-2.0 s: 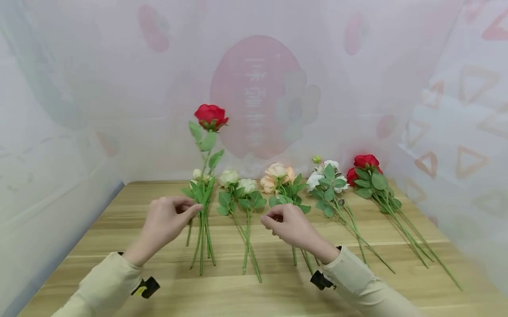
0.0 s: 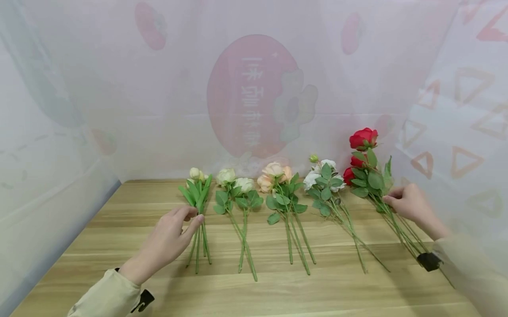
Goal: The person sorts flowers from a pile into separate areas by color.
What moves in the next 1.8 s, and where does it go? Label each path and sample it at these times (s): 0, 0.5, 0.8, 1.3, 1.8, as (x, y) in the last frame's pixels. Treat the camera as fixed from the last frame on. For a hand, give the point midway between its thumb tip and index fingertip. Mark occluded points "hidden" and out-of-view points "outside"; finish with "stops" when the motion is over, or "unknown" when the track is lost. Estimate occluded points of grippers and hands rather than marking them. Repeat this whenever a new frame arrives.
red rose with leafy stem: (379, 179) (382, 188) (382, 189) (383, 192) (390, 199)
right hand: (376, 202) (390, 208) unknown

